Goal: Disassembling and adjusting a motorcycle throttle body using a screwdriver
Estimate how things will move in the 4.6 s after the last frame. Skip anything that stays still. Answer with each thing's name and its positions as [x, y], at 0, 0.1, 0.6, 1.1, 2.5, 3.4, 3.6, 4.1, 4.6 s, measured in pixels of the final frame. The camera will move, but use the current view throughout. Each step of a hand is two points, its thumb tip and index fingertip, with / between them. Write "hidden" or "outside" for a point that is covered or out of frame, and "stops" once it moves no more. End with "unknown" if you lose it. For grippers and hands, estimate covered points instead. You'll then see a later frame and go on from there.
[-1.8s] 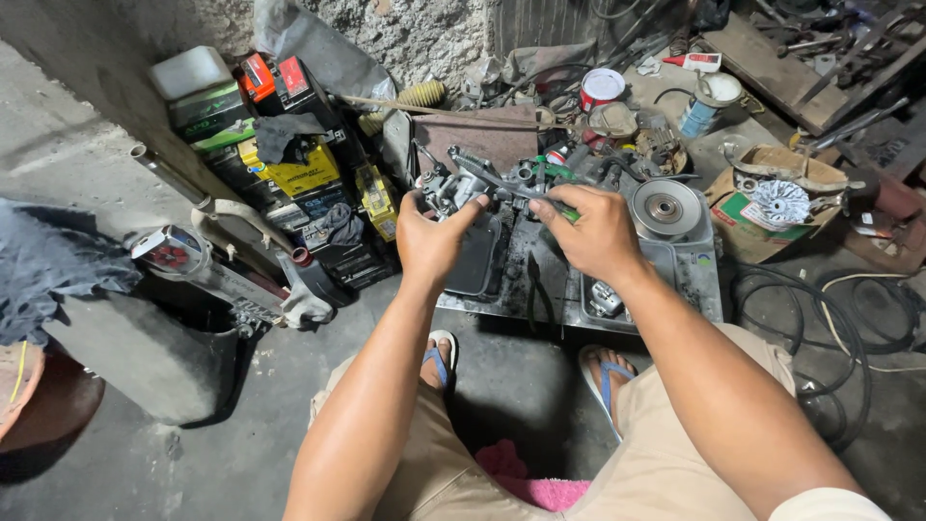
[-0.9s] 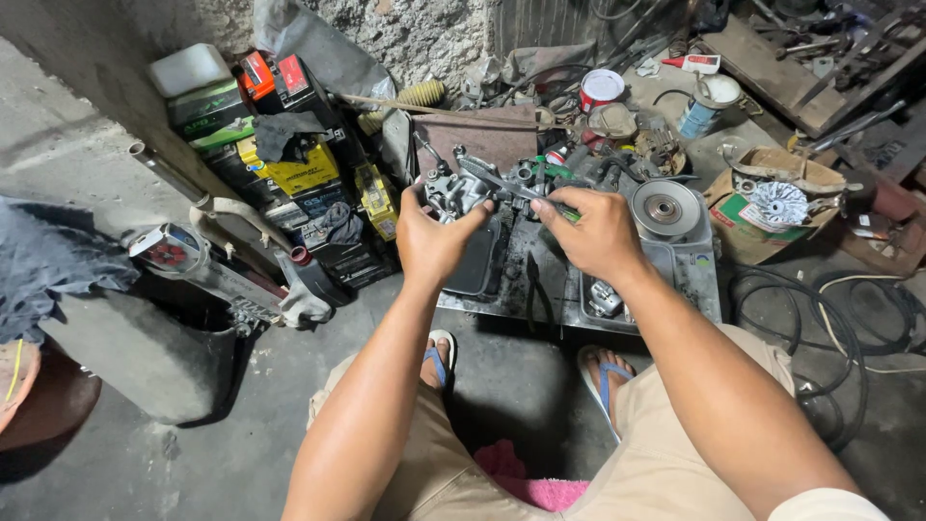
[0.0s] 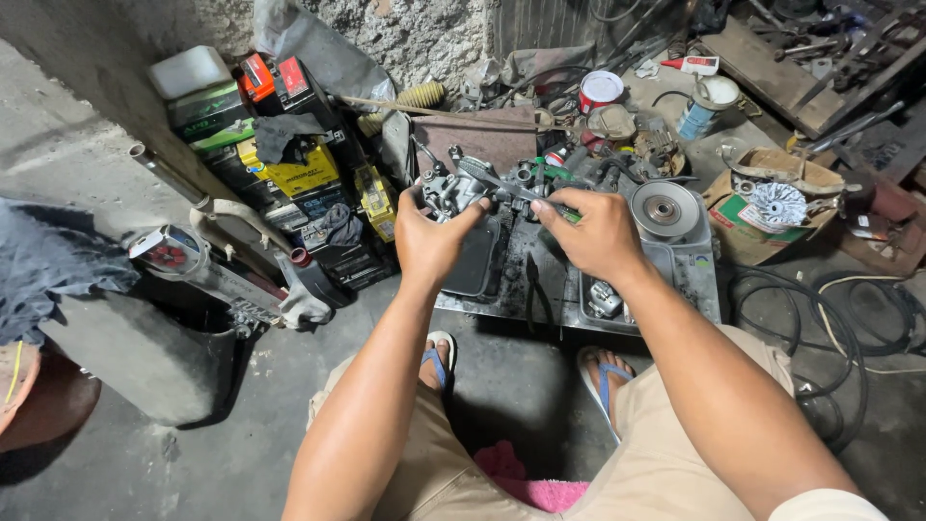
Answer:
left hand: [490, 204]/[427, 189] [486, 201]/[420, 188] [492, 203]/[424, 187] [488, 202]/[422, 188] [479, 200]/[415, 183] [481, 205]/[414, 174] stops

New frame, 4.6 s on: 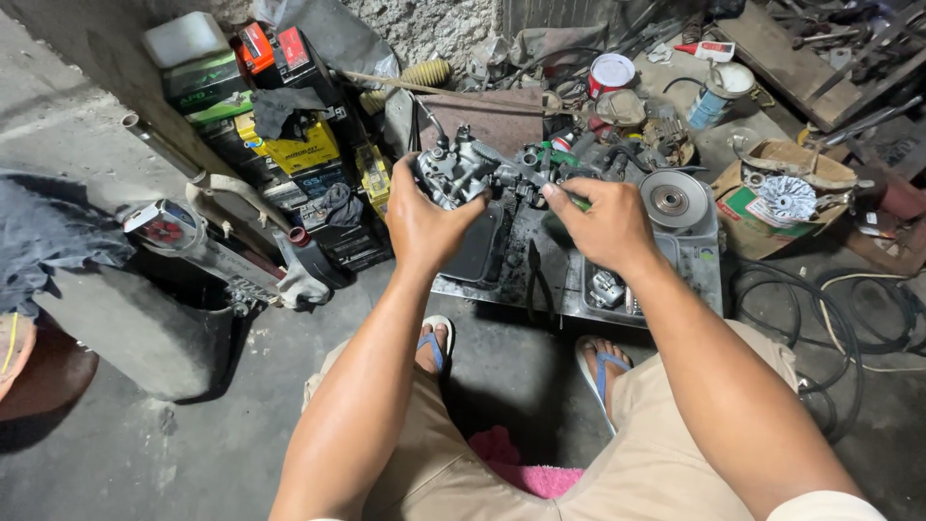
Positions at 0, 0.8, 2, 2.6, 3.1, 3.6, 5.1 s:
green-handled wire brush: [532, 177] [516, 186] [522, 185] [520, 196] [524, 184] stops
right hand: [551, 192]/[554, 196] [540, 201]/[541, 208] [543, 201]/[547, 200] [539, 210]/[539, 215] [544, 201]/[547, 203] [545, 203]/[546, 210] [553, 204]/[564, 200]

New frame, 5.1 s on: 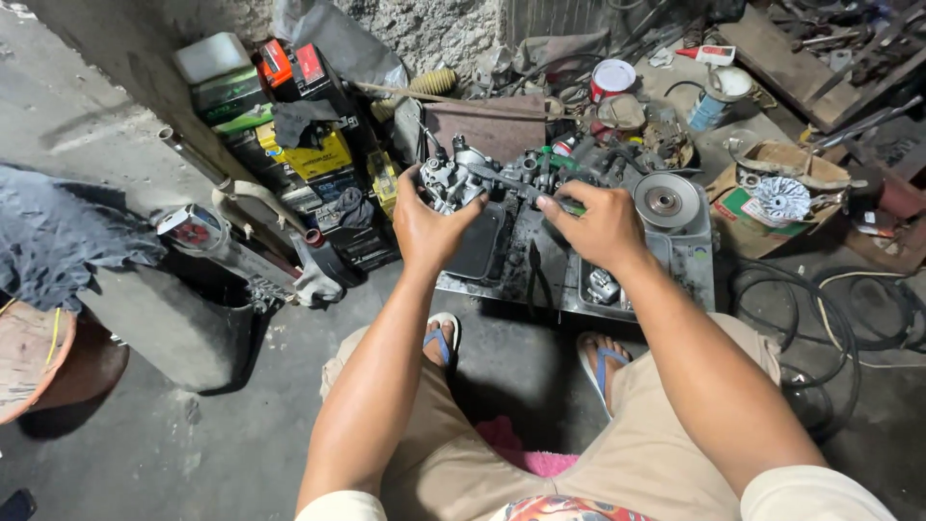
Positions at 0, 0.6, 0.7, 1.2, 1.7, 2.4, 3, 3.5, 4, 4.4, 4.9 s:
left hand: [485, 197]/[419, 165] [493, 198]/[429, 163] [492, 199]/[430, 164] [492, 200]/[429, 164] [490, 198]/[426, 163] [493, 200]/[429, 163] [489, 196]/[425, 163] [491, 197]/[426, 164] [491, 197]/[426, 164] [481, 186]/[422, 172] [466, 173]/[446, 177]

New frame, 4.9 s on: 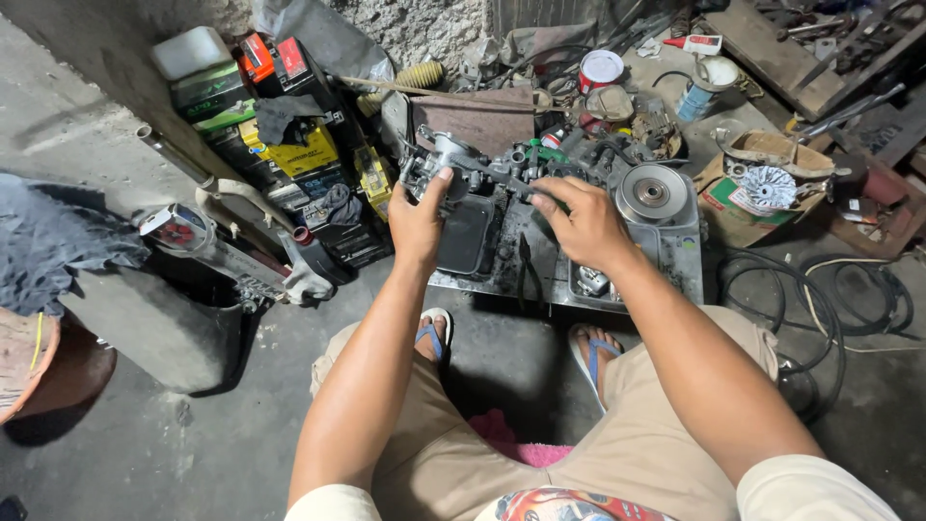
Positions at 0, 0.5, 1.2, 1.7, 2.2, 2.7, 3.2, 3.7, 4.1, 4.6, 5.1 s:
left hand: [453, 167]/[434, 171] [427, 164]/[439, 174] stops

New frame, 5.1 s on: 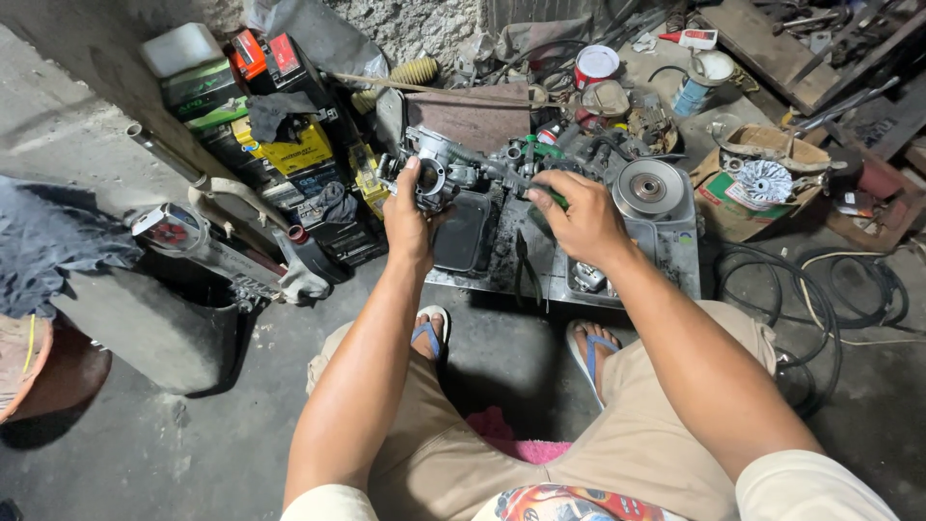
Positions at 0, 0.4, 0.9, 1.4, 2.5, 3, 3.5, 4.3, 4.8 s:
green-handled wire brush: [511, 178] [505, 184] [513, 175] [511, 179] [507, 182] [511, 179] [513, 177] [508, 184] [526, 146]

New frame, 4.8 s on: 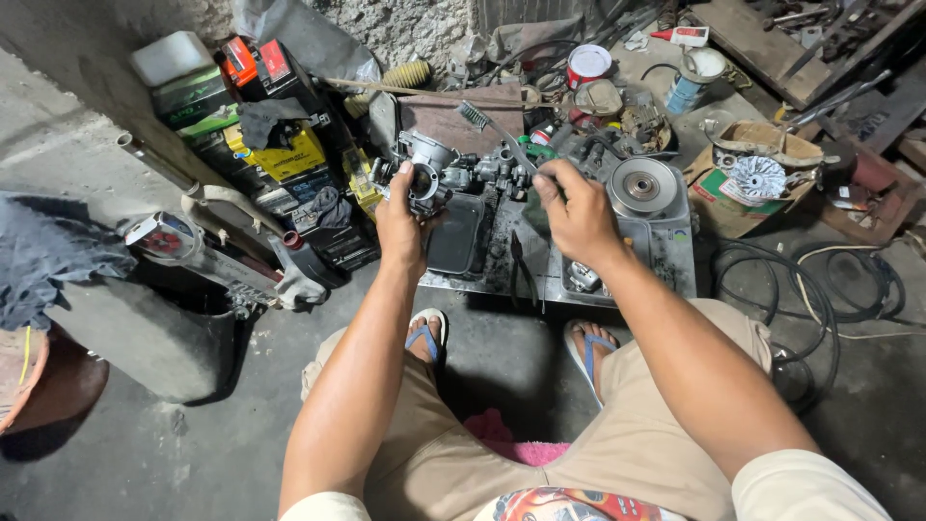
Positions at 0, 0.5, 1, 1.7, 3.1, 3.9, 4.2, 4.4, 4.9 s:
silver metal throttle body: [422, 169] [410, 166] [414, 166] [425, 171] [450, 172] [428, 158] [427, 158] [425, 159] [412, 155]
green-handled wire brush: [515, 148] [511, 157] [507, 161] [513, 147] [528, 109] [483, 243] [481, 247] [482, 245] [482, 201]
left hand: [410, 163]/[425, 183] [394, 168]/[413, 174] [387, 168]/[422, 160] [414, 176]/[427, 176] [448, 176]/[437, 171] [431, 164]/[414, 158] [428, 165]/[413, 157] [427, 166]/[411, 158] [416, 161]/[402, 157]
right hand: [539, 181]/[534, 178] [538, 175]/[532, 169] [535, 180]/[531, 171] [539, 180]/[536, 170] [551, 139]/[538, 169] [498, 245]/[493, 243] [506, 257]/[501, 248] [506, 259]/[501, 246] [490, 214]/[502, 213]

